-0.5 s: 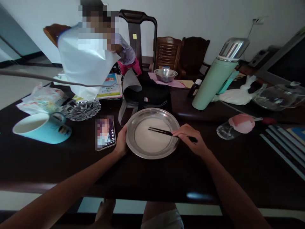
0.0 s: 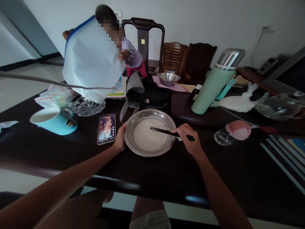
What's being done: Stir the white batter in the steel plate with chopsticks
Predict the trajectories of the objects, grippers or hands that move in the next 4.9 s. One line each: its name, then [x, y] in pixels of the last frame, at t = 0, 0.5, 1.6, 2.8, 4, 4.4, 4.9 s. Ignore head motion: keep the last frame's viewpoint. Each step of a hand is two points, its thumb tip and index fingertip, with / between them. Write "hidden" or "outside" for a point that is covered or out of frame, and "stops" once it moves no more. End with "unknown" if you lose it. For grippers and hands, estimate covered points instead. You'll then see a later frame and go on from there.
pair of black chopsticks: [172, 133] [174, 134] [165, 132] [166, 134] [166, 138] [166, 138] [167, 135]
left hand: [129, 122]/[131, 125] [128, 122]/[131, 124] [131, 118]/[133, 120] stops
right hand: [178, 130]/[170, 134] [181, 128]/[172, 135] [177, 123]/[171, 132] [177, 128]/[173, 135] [180, 129]/[173, 136] [178, 129]/[172, 135] [177, 122]/[174, 131]

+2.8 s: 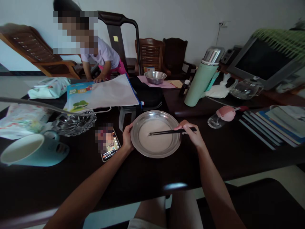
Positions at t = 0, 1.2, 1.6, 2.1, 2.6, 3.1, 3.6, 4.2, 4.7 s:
pair of black chopsticks: [173, 132] [175, 135] [175, 135] [176, 132] [175, 137] [171, 138] [173, 137] [181, 141] [179, 144]
right hand: [184, 124]/[179, 131] [186, 124]/[180, 132] [186, 124]/[179, 131] [184, 119]/[180, 127] [186, 124]/[180, 132] [183, 132]/[176, 139] [184, 135]/[177, 140] [194, 136]/[183, 142] [196, 138]/[180, 143]

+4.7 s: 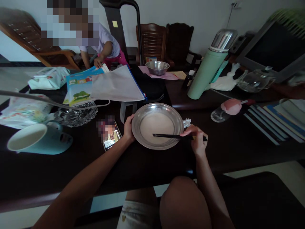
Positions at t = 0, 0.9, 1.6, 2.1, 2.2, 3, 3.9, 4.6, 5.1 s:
pair of black chopsticks: [180, 137] [174, 135] [181, 137] [174, 135] [176, 132] [179, 132] [182, 137] [183, 134] [180, 137]
right hand: [197, 131]/[181, 135] [191, 131]/[179, 137] [196, 129]/[184, 133] [188, 131]/[179, 136] [187, 131]/[179, 136] [193, 129]/[182, 135] [198, 129]/[185, 135] [197, 128]/[184, 134] [195, 128]/[183, 135]

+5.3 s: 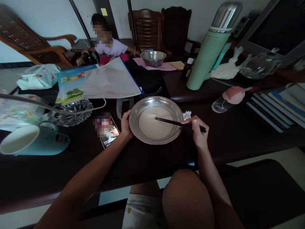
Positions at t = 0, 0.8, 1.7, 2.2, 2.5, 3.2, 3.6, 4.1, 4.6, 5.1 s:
pair of black chopsticks: [180, 124] [184, 125] [181, 130] [177, 126] [177, 129] [183, 130] [181, 129] [178, 125] [185, 127] [180, 129]
right hand: [194, 120]/[183, 127] [197, 119]/[185, 127] [196, 120]/[183, 129] [192, 121]/[182, 128] [194, 121]/[183, 127] [199, 120]/[185, 125] [196, 120]/[183, 126] [193, 121]/[182, 127] [200, 120]/[186, 127] [194, 121]/[182, 129]

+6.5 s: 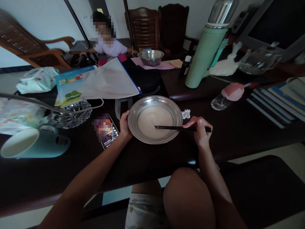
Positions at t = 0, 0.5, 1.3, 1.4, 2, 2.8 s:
pair of black chopsticks: [183, 128] [174, 126] [177, 124] [182, 124] [175, 124] [184, 125]
right hand: [196, 119]/[183, 126] [189, 121]/[179, 127] [191, 118]/[181, 126] [196, 117]/[183, 126] [188, 119]/[179, 127] [194, 111]/[185, 122]

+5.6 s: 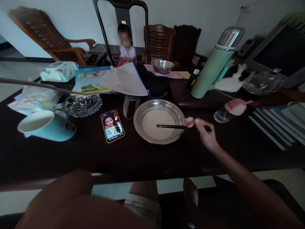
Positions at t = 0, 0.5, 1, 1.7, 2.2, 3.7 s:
pair of black chopsticks: [183, 127] [179, 126] [185, 128] [179, 129] [177, 129] [183, 129]
right hand: [195, 120]/[187, 129] [189, 120]/[182, 127] [196, 120]/[189, 128] [185, 127]/[183, 130] [186, 125]/[182, 131] [200, 121]/[192, 132]

